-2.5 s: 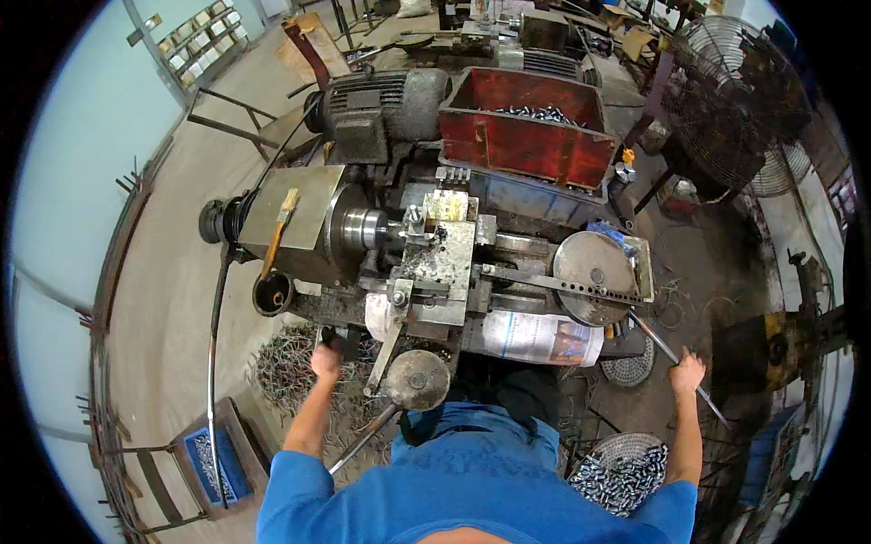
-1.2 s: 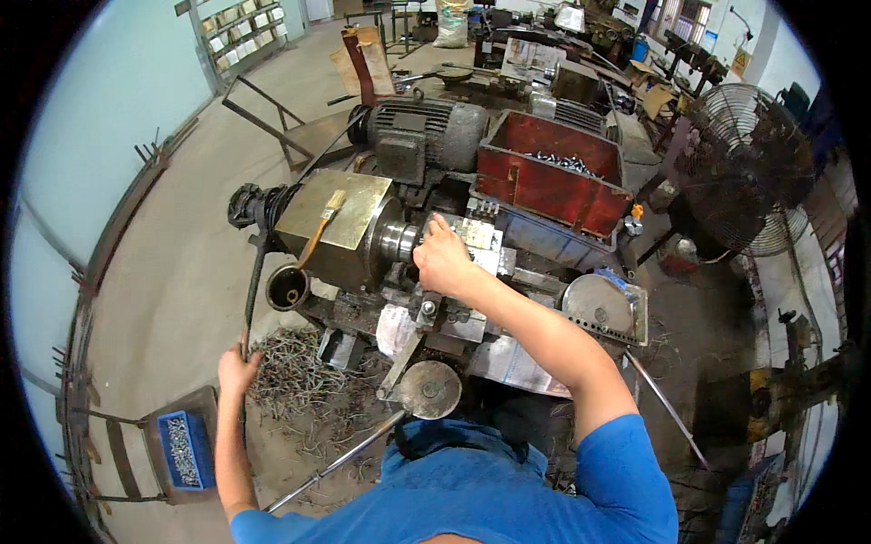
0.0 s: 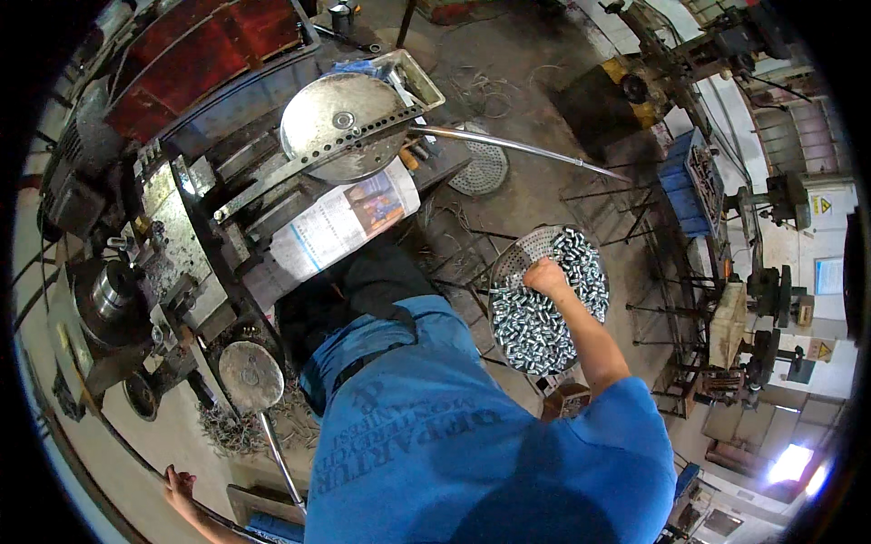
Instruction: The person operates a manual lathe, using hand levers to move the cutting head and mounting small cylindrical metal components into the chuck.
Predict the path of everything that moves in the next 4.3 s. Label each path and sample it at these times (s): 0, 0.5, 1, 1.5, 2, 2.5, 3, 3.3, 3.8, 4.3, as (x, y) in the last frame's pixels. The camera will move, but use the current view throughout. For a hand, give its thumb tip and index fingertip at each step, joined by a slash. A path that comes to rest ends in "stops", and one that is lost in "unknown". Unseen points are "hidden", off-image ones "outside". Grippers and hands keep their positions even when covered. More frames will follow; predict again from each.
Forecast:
long dark collet lever: (129, 446) (135, 453) (191, 519) (191, 519) (191, 519) (196, 500) (199, 499) (199, 500) (198, 495) (168, 502)
small cylindrical metal component: hidden (511, 244) (214, 321) (197, 313) (146, 228) (151, 227) (152, 223) (149, 224) (151, 225) (142, 237)
left hand: (167, 468)/(170, 465) (173, 481)/(155, 476) (205, 363)/(200, 358) (179, 369)/(184, 355) (174, 501)/(168, 500) (207, 488)/(203, 495) (210, 487)/(204, 494) (209, 488)/(204, 496) (207, 489)/(199, 495) (177, 503)/(170, 502)
right hand: (527, 274)/(535, 272) (509, 256)/(511, 247) (258, 381)/(215, 371) (223, 365)/(182, 367) (156, 272)/(148, 258) (161, 267)/(152, 256) (167, 264)/(151, 256) (163, 265)/(148, 258) (163, 266)/(145, 262) (157, 275)/(135, 271)

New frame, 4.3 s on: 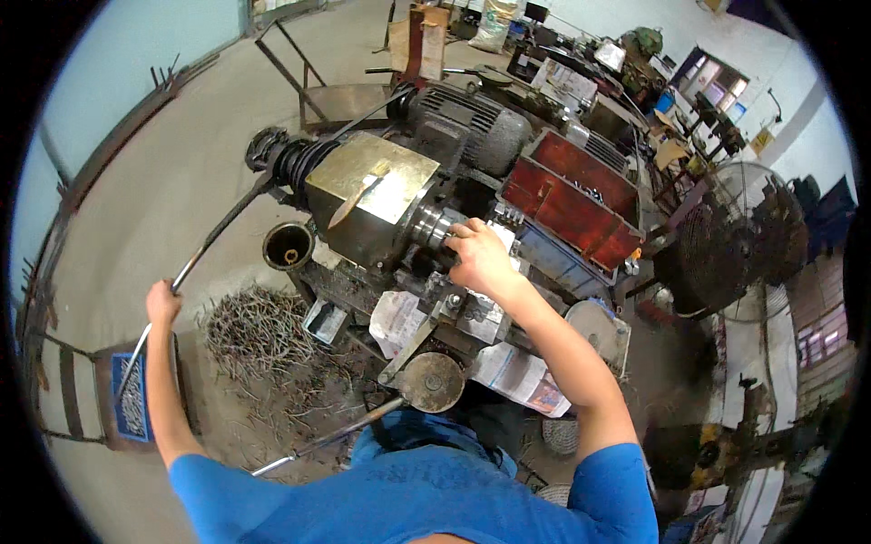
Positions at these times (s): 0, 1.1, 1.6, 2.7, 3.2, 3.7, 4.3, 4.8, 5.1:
long dark collet lever: (178, 282) (199, 279) (199, 279) (199, 279) (227, 289) (236, 282) (232, 241) (235, 232) (235, 232)
steel feed lever with large disc: hidden (593, 427) (569, 428) (630, 428) stops
lathe carriage with tool post: (479, 292) (445, 275) (443, 271) (480, 279) stops
small cylindrical metal component: (452, 233) (436, 237) (436, 237) (436, 237) (431, 232) (571, 195) hidden hidden hidden
left hand: (176, 292)/(173, 281) (266, 353)/(263, 349) (269, 346)/(264, 345) (295, 315)/(290, 307) (235, 309)/(214, 313) (242, 308)/(236, 310) (222, 287)/(217, 292) (221, 276)/(220, 281) (223, 279)/(220, 282)
right hand: (460, 271)/(450, 246) (584, 470)/(596, 465) (544, 477)/(555, 472) (496, 298)/(495, 271) (441, 261)/(441, 256) (573, 232)/(572, 204) (609, 471)/(616, 462) (536, 510)/(544, 512) (539, 508)/(543, 509)

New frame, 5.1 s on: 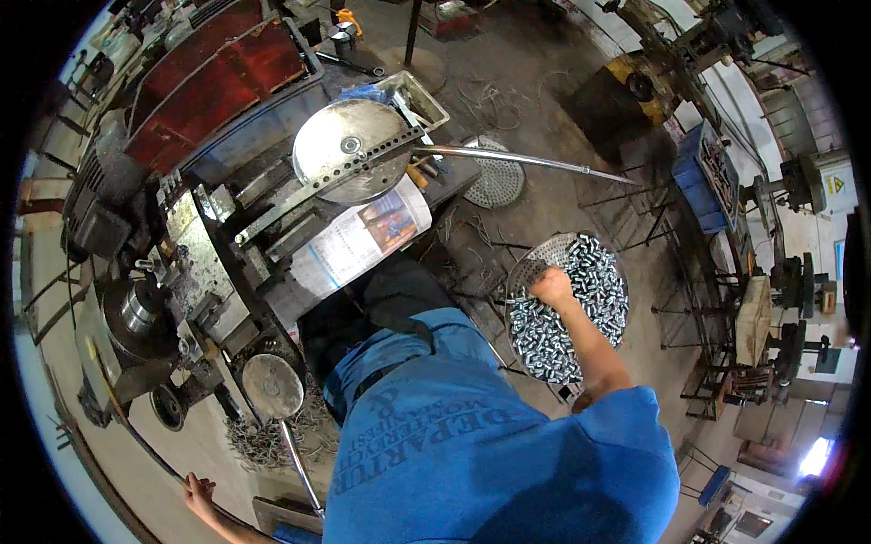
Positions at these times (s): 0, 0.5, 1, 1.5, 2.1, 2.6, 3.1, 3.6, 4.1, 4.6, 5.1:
long dark collet lever: (152, 456) (211, 537) (211, 537) (211, 537) (220, 511) (196, 511) (189, 497) stops
steel feed lever with large disc: (517, 158) (517, 158) (517, 158) (517, 158) (517, 158) (517, 158) (517, 158) (509, 172) (458, 229) (515, 158) (510, 153)
lathe carriage with tool post: (200, 258) (200, 258) (200, 258) (200, 258) (200, 258) (200, 258) (200, 258) (238, 247) (218, 264) (235, 247) (201, 270)
small cylindrical metal component: (533, 282) (353, 254) (238, 327) (201, 345) (168, 262) (171, 262) (169, 279) stops
left hand: (189, 474)/(193, 475) (212, 370)/(195, 351) (222, 356)/(231, 359) (194, 395)/(187, 377) (233, 507)/(226, 510) (207, 524)/(206, 524) (250, 400)/(240, 404) (248, 430)/(242, 429) (262, 436)/(262, 437) (238, 394)/(232, 406) (247, 406)/(240, 412)
right hand: (535, 289)/(540, 285) (383, 299)/(354, 272) (275, 363)/(225, 363) (224, 357)/(192, 359) (181, 293)/(176, 280) (180, 294)/(176, 281) (300, 216)/(273, 193) (532, 192)/(537, 178) (489, 292)/(495, 274) (537, 170)/(538, 143) (275, 226)/(243, 195)

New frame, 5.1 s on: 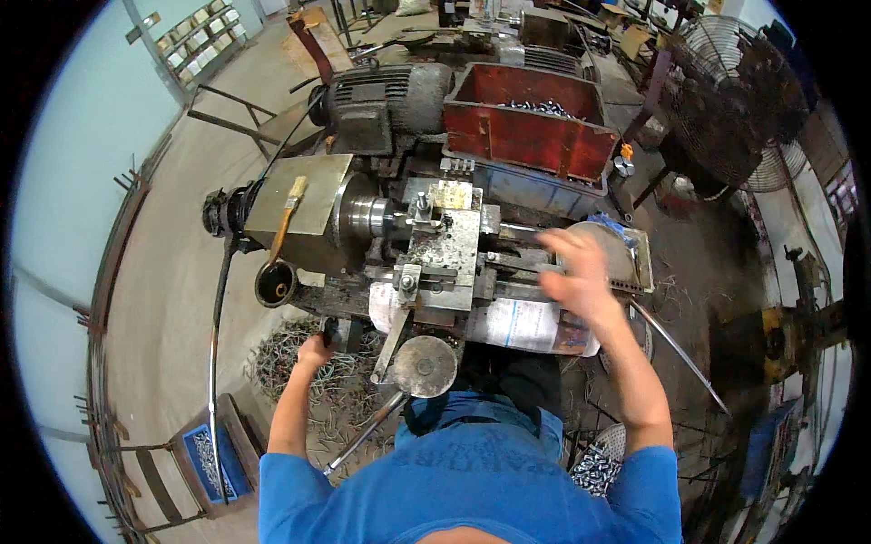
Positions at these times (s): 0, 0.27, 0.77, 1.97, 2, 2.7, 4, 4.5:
long dark collet lever: (215, 347) (215, 347) (242, 341) (230, 293) (228, 293) (242, 341) (242, 341) (252, 367)
small cylindrical metal component: hidden hidden hidden hidden hidden (589, 346) (417, 210) (415, 207)
left hand: (334, 345)/(323, 342) (247, 322)/(243, 316) (260, 354)/(246, 362) (235, 336)/(236, 340) (236, 338)/(236, 342) (350, 314)/(345, 292) (276, 312)/(278, 301) (259, 380)/(247, 380)
right hand: (547, 278)/(544, 239) (415, 245)/(414, 230) (406, 241)/(409, 231) (627, 464)/(633, 460) (626, 464)/(632, 460) (588, 388)/(587, 354) (423, 245)/(423, 233) (419, 242)/(419, 228)

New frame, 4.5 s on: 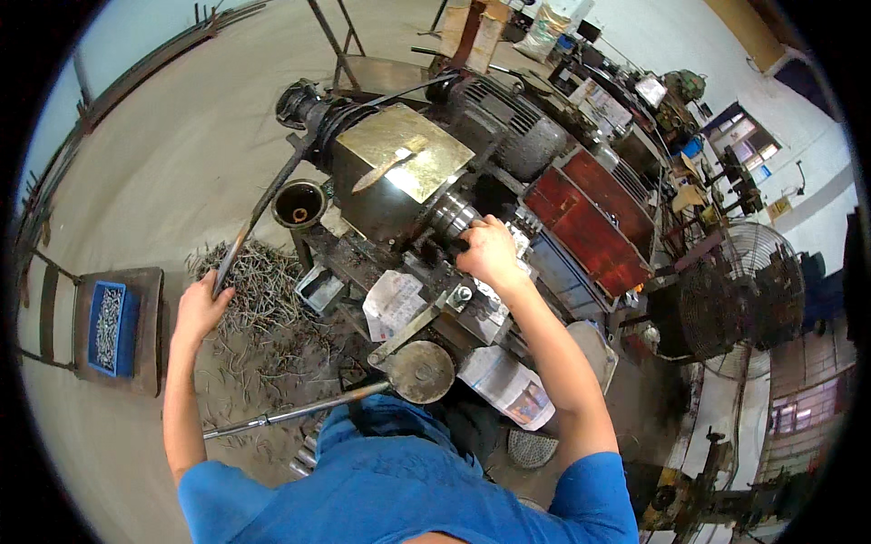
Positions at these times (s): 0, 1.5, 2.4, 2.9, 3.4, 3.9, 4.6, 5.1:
long dark collet lever: (223, 272) (192, 218) (192, 218) (192, 218) (197, 213) (230, 237) (228, 194) (246, 181)
steel feed lever with large disc: hidden (578, 457) (560, 453) (611, 466) stops
lathe carriage with tool post: (483, 296) (461, 272) (462, 265) (492, 279) stops
small cylindrical metal component: (472, 227) (452, 227) (452, 227) (452, 227) (452, 222) (463, 224) hidden hidden
left hand: (228, 291)/(214, 283) (264, 289)/(258, 280) (293, 277)/(286, 265) (302, 296)/(290, 285) (209, 198)/(201, 196) (238, 266)/(221, 266) (220, 242)/(218, 244) (229, 222)/(223, 225)
right hand: (465, 259)/(470, 247) (571, 481)/(580, 479) (546, 489)/(559, 486) (588, 413)/(604, 396) (459, 256)/(462, 248) (470, 249)/(475, 241) (604, 432)/(613, 415) (497, 526)/(500, 524)

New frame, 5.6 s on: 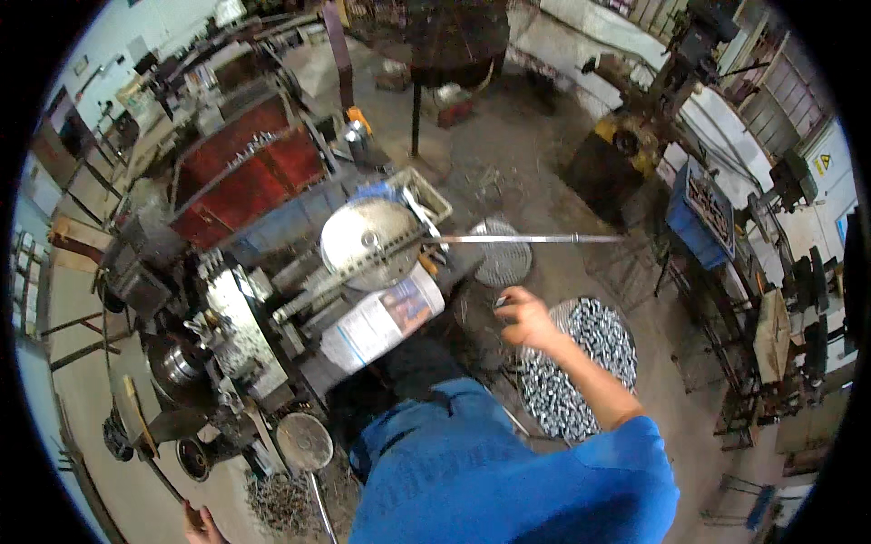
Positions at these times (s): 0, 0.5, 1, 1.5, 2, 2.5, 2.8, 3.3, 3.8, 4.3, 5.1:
long dark collet lever: (166, 483) (155, 498) (155, 498) (155, 498) outside outside outside (177, 538) stops
steel feed lever with large disc: (517, 239) (517, 239) (517, 239) (517, 239) (517, 239) (517, 239) (517, 239) (517, 239) (517, 239) (507, 237) (470, 298)
lathe carriage with tool post: (238, 326) (238, 326) (238, 326) (238, 326) (238, 326) (238, 326) (238, 326) (238, 326) (238, 326) (264, 320) (256, 335)
small cylindrical metal component: (501, 299) (262, 415) (273, 424) (244, 411) (198, 336) (201, 339) (202, 338) (193, 356) stops
left hand: (204, 505)/(197, 503) (250, 419)/(269, 422) (270, 424)/(277, 425) (234, 471)/(233, 463) outside outside outside (275, 475)/(262, 474) (257, 478)/(249, 477) (275, 500)/(273, 499) (269, 489)/(270, 490)
right hand: (508, 332)/(498, 311) (301, 442)/(293, 436) (308, 438)/(300, 432) (283, 423)/(258, 417) (224, 354)/(218, 343) (223, 355)/(218, 343) (224, 351)/(216, 341) outside (361, 410)/(326, 386) (535, 249)/(537, 239) (511, 349)/(519, 333)

